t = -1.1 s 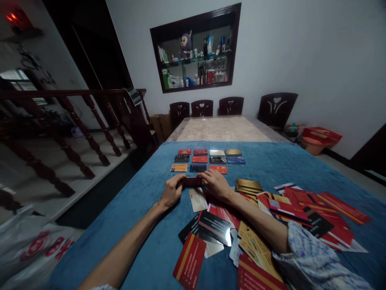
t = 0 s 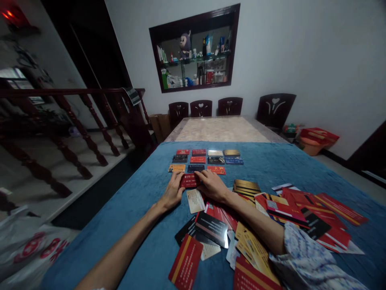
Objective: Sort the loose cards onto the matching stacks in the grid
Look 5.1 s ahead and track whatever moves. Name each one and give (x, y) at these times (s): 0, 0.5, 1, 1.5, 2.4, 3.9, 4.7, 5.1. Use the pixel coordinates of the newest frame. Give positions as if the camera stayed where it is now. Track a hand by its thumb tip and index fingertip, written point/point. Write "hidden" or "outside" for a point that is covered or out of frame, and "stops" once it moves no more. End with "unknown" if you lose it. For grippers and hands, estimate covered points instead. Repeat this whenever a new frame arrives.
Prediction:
small stack of red cards: (189, 180) (191, 180) (194, 173) (197, 161) (198, 150) stops
left hand: (182, 187)/(186, 173) (184, 186)/(190, 174) (185, 179)/(192, 171) (190, 167)/(195, 162) (193, 154)/(196, 152) (191, 155)/(195, 154) (190, 156)/(194, 155) (189, 166)/(192, 167)
right hand: (199, 187)/(194, 173) (199, 186)/(196, 174) (201, 180)/(200, 172) (205, 166)/(204, 161) (203, 153)/(203, 151) (204, 156)/(201, 153) (203, 153)/(203, 151) (203, 161)/(200, 158)

